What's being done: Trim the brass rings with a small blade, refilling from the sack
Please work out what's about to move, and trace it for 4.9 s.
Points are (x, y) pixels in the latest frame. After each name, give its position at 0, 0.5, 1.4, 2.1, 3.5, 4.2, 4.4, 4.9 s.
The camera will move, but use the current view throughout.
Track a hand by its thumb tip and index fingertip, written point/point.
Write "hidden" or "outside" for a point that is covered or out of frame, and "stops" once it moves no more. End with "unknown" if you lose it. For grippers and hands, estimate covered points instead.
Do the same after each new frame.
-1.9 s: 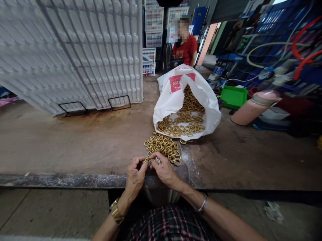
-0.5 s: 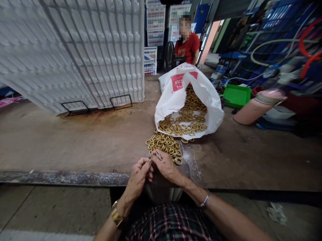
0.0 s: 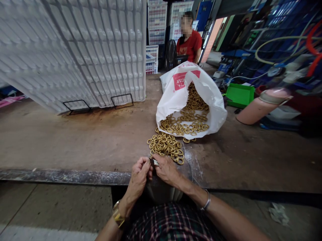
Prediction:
small blade with white handle: (155, 163) (154, 163) (156, 157) (154, 162) (142, 165) (148, 137) stops
brass ring: (150, 161) (150, 161) (147, 164) (144, 167) (135, 168) hidden hidden hidden
left hand: (150, 160)/(151, 165) (149, 162)/(149, 167) (143, 162)/(142, 167) (147, 163)/(147, 163) (136, 163)/(133, 166) (132, 167)/(133, 170) (133, 166)/(133, 170) (138, 167)/(138, 165)
right hand: (157, 164)/(152, 163) (156, 166)/(152, 163) (150, 158)/(149, 163) (146, 162)/(144, 164) (147, 162)/(145, 161) (151, 139)/(153, 140) stops

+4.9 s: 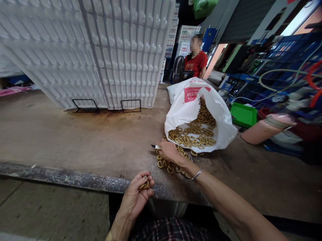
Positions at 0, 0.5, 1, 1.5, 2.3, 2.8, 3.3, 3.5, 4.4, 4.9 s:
small blade with white handle: (156, 147) (165, 159) (170, 164) (170, 166) (170, 170) (161, 175) (160, 165) (160, 156) (164, 153) (171, 156)
brass ring: hidden (161, 161) (161, 168) (163, 168) (162, 170) (160, 175) (148, 177) (145, 181) hidden hidden
handful of brass rings: (144, 184) (152, 183) (159, 182) (161, 186) (157, 189) (155, 193) (141, 198) (140, 194) (148, 181) (150, 179)
left hand: (149, 176)/(147, 174) (160, 162)/(157, 163) (162, 167)/(159, 171) (166, 169)/(162, 170) (163, 172)/(159, 176) (160, 175)/(156, 180) (146, 179)/(146, 184) (142, 175)/(146, 181) (153, 167)/(151, 169) (157, 166)/(154, 162)
right hand: (160, 150)/(159, 149) (162, 160)/(159, 160) (164, 163)/(164, 168) (164, 166)/(161, 170) (166, 170)/(161, 172) (165, 179)/(160, 176) (166, 169)/(161, 164) (165, 159)/(162, 155) (165, 155)/(163, 154) (164, 162)/(164, 161)

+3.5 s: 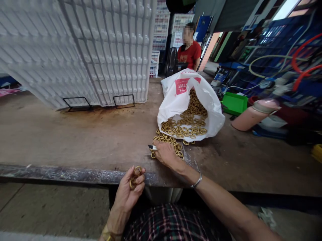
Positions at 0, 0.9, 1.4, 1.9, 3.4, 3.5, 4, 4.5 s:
small blade with white handle: (153, 147) (156, 144) (161, 146) (161, 147) (155, 152) (155, 150) (154, 155) (151, 157)
handful of brass rings: (133, 183) (140, 170) (141, 169) hidden hidden hidden hidden hidden
left hand: (135, 166)/(138, 171) (144, 157)/(143, 160) (147, 156)/(146, 153) (152, 156)/(153, 155) (151, 158)/(150, 161) (151, 157)/(150, 161) (149, 155)/(148, 159) (148, 156)/(147, 160)
right hand: (157, 150)/(155, 147) (157, 146)/(155, 145) (155, 152)/(155, 151) (154, 153)/(154, 152) (150, 154)/(153, 158) (150, 154)/(154, 158) (156, 157)/(153, 158) (155, 159)/(151, 158)

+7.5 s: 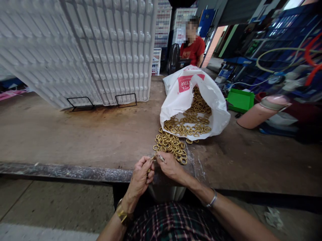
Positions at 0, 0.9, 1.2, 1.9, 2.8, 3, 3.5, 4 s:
small blade with white handle: (161, 157) (157, 146) (153, 144) (156, 148) (160, 152) (160, 153) (156, 160) (156, 160)
brass ring: (153, 158) (145, 165) hidden hidden hidden hidden hidden hidden
brass ring: hidden hidden hidden (149, 152) (152, 156) stops
handful of brass rings: (148, 173) (141, 176) (141, 171) (147, 163) hidden hidden hidden hidden
left hand: (152, 159)/(150, 164) (144, 161)/(145, 167) (142, 161)/(145, 161) (150, 150)/(148, 152) (154, 155)/(153, 158) (153, 157)/(152, 159) (154, 157)/(152, 161) (155, 158)/(153, 163)
right hand: (158, 158)/(157, 164) (161, 149)/(158, 146) (156, 146)/(157, 146) (159, 149)/(156, 147) (154, 152)/(158, 158) (154, 152)/(157, 158) (160, 161)/(156, 162) (160, 163)/(157, 161)

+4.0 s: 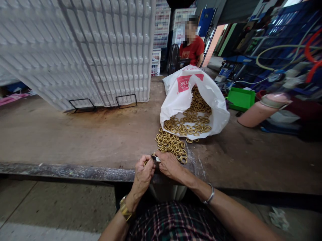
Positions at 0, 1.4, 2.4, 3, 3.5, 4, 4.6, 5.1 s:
small blade with white handle: (156, 159) (156, 155) (163, 152) (160, 153) (161, 153) (159, 161) (158, 160) (158, 164)
brass ring: hidden hidden (154, 156) (154, 158) (154, 158) (154, 158) (154, 159) (153, 163)
handful of brass rings: hidden (145, 171) hidden (152, 170) (151, 172) hidden hidden hidden
left hand: (154, 157)/(153, 163) (148, 159)/(147, 165) unknown
right hand: (160, 162)/(157, 160) (159, 156)/(157, 153) (156, 153)/(157, 156) (153, 153)/(157, 159) (155, 153)/(156, 159) (163, 164)/(157, 162) (163, 163)/(158, 162) (159, 166)/(156, 169)

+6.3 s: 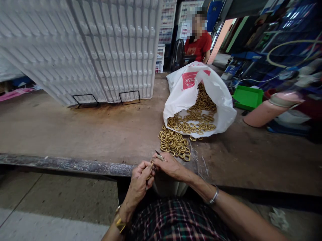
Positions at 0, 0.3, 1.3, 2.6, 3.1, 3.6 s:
small blade with white handle: (159, 155) (160, 155) (160, 160) (155, 166) (153, 166) (157, 159)
right hand: (153, 160)/(156, 167) (154, 159)/(158, 167) (153, 158)/(154, 167) (159, 166)/(156, 164) (159, 166)/(155, 164) (148, 161)/(149, 168)

